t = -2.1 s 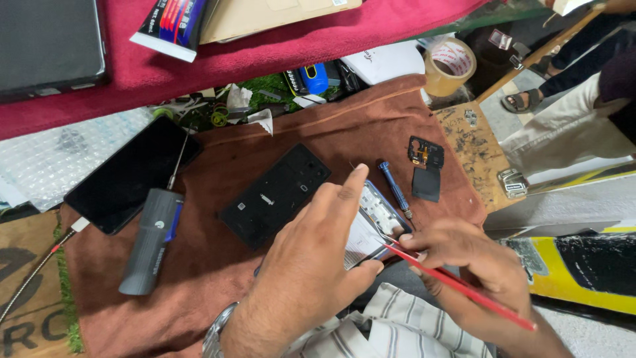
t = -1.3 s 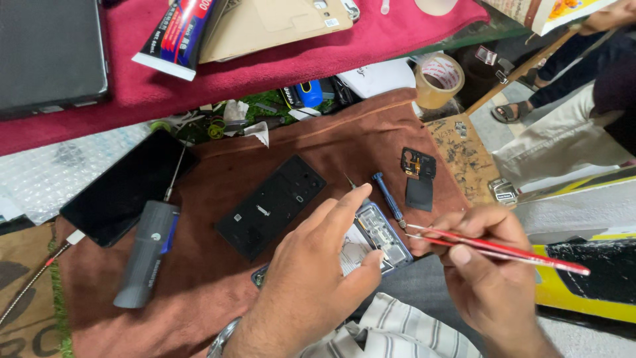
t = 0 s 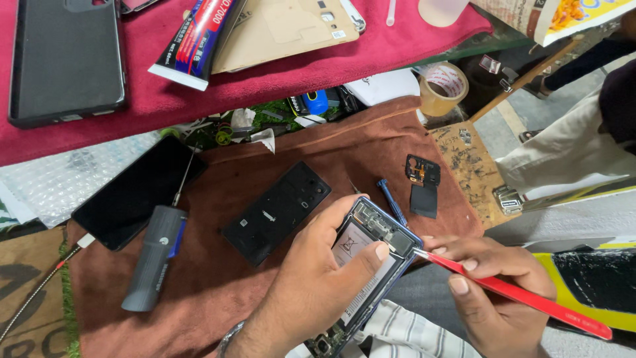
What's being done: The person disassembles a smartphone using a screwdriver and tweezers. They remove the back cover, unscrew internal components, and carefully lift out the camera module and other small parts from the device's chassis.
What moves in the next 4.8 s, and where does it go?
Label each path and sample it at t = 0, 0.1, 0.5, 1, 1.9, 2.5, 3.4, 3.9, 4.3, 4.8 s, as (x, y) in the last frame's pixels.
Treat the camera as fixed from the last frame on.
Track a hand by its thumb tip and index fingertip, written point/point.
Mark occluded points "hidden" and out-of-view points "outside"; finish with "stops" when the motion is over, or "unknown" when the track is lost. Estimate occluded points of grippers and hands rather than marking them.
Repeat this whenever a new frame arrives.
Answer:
red tweezers: (512, 291) (508, 288) (505, 284) (498, 274) (489, 257) (453, 268) (434, 290) (483, 272) (468, 257) (474, 259)
opened blue smartphone with exposed battery: (362, 278) (362, 278) (359, 278) (361, 277) (366, 272) (377, 261) (368, 260) (363, 259) (354, 252) (354, 259)
small black speaker cover module: (383, 227) (382, 226) (379, 224) (382, 223) (378, 225) (390, 231) (381, 243) (373, 250) (355, 214) (364, 226)
left hand: (382, 249)/(374, 210) (382, 247)/(375, 210) (379, 244)/(371, 207) (382, 242)/(372, 203) (379, 242)/(364, 204) (386, 248)/(368, 209) (377, 265)/(360, 208) (370, 255)/(356, 207) (346, 236)/(329, 188) (350, 244)/(339, 187)
right hand: (454, 279)/(468, 273) (453, 276)/(469, 268) (451, 273)/(469, 263) (451, 271)/(467, 261) (459, 259)/(464, 250) (416, 255)/(423, 230) (399, 275)/(408, 255) (456, 255)/(470, 235) (445, 243)/(451, 222) (442, 242)/(453, 229)

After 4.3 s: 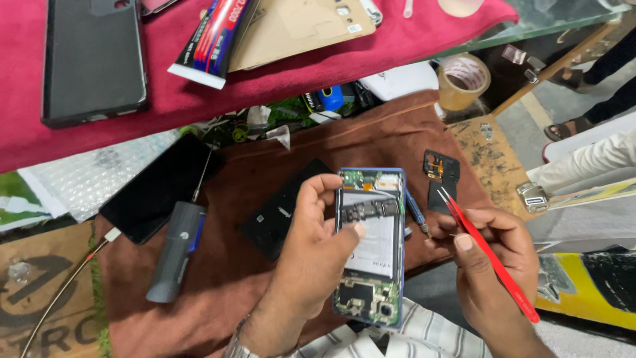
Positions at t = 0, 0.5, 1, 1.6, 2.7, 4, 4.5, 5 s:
red tweezers: (489, 255) (495, 256) (518, 204) (497, 197) (502, 208) (500, 218) (502, 228) (486, 219)
opened blue smartphone with exposed battery: (370, 249) (369, 255) (386, 279) (374, 279) (375, 283) (376, 291) stops
small black speaker cover module: (371, 210) (381, 222) (405, 252) (399, 236) (403, 257) (401, 256) (402, 260) (403, 262)
left hand: (361, 232)/(344, 184) (366, 240)/(354, 183) (386, 263)/(397, 199) (375, 258)/(389, 194) (377, 268)/(396, 208) (375, 270)/(404, 218) (378, 273)/(394, 230) (381, 274)/(396, 232)
right hand: (464, 240)/(471, 218) (460, 239)/(472, 225) (487, 217)/(499, 186) (476, 208)/(478, 200) (475, 231)/(473, 212) (464, 235)/(469, 217) (464, 241)/(472, 226) (465, 234)/(463, 216)

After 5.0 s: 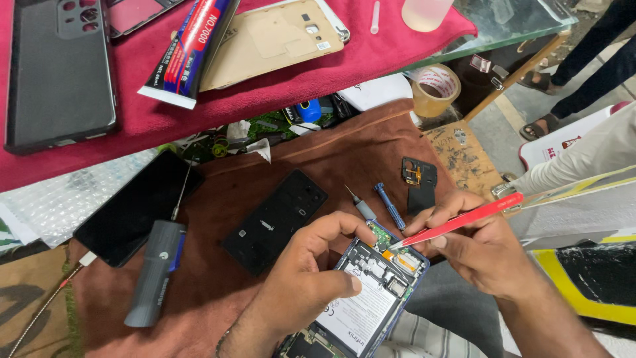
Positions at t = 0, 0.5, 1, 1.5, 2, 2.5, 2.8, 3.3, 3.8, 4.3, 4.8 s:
red tweezers: (459, 222) (470, 222) (453, 203) (434, 202) (476, 209) (469, 233) (467, 237) (468, 241) (476, 250) (470, 248) (468, 244)
small black speaker cover module: (379, 271) (381, 272) (387, 282) (385, 279) (388, 276) (382, 269) (381, 270) (391, 277) (383, 269) stops
left hand: (358, 285)/(371, 241) (358, 287)/(359, 212) (361, 297)/(369, 219) (362, 292)/(363, 221) (360, 287)/(372, 249) (357, 282)/(368, 236) (355, 281)/(363, 243) (364, 287)/(371, 247) stops
right hand: (440, 238)/(438, 220) (446, 240)/(444, 220) (426, 236)/(424, 217) (423, 222)/(416, 205) (442, 234)/(444, 213) (428, 247)/(432, 231) (426, 248)/(432, 234) (432, 253)/(439, 238) (435, 249)/(445, 239) stops

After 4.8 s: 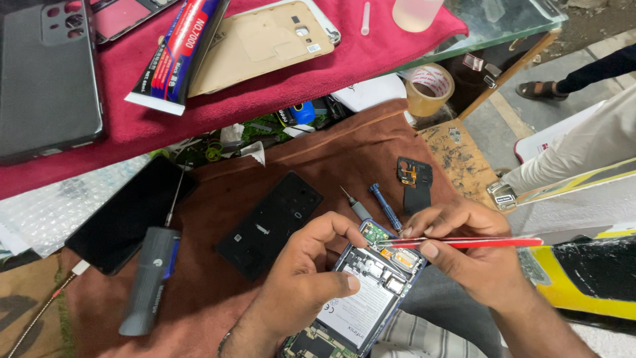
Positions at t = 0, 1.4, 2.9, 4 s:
red tweezers: (459, 243) (613, 155) (450, 231) (445, 227)
left hand: (354, 283)/(360, 245) (356, 282)/(364, 248) (360, 289)/(373, 227) (353, 287)/(370, 225)
right hand: (425, 247)/(435, 236) (582, 182)/(570, 161) (417, 244)/(415, 231) (416, 241)/(414, 226)

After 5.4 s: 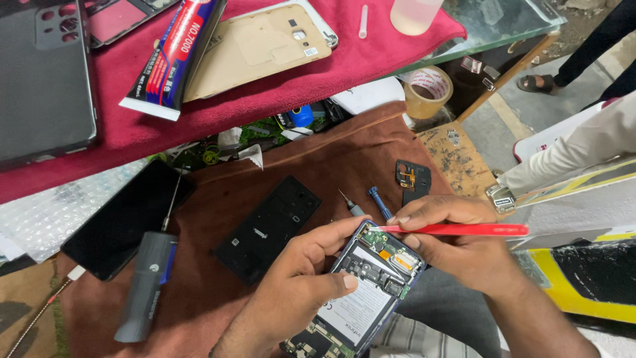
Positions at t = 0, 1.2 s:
red tweezers: (451, 230) (494, 178)
opened blue smartphone with exposed battery: (356, 298) (320, 279)
small black speaker cover module: (376, 275) (334, 248)
left hand: (354, 283)/(374, 224) (314, 256)/(330, 215)
right hand: (409, 241)/(405, 226) (521, 160)/(480, 159)

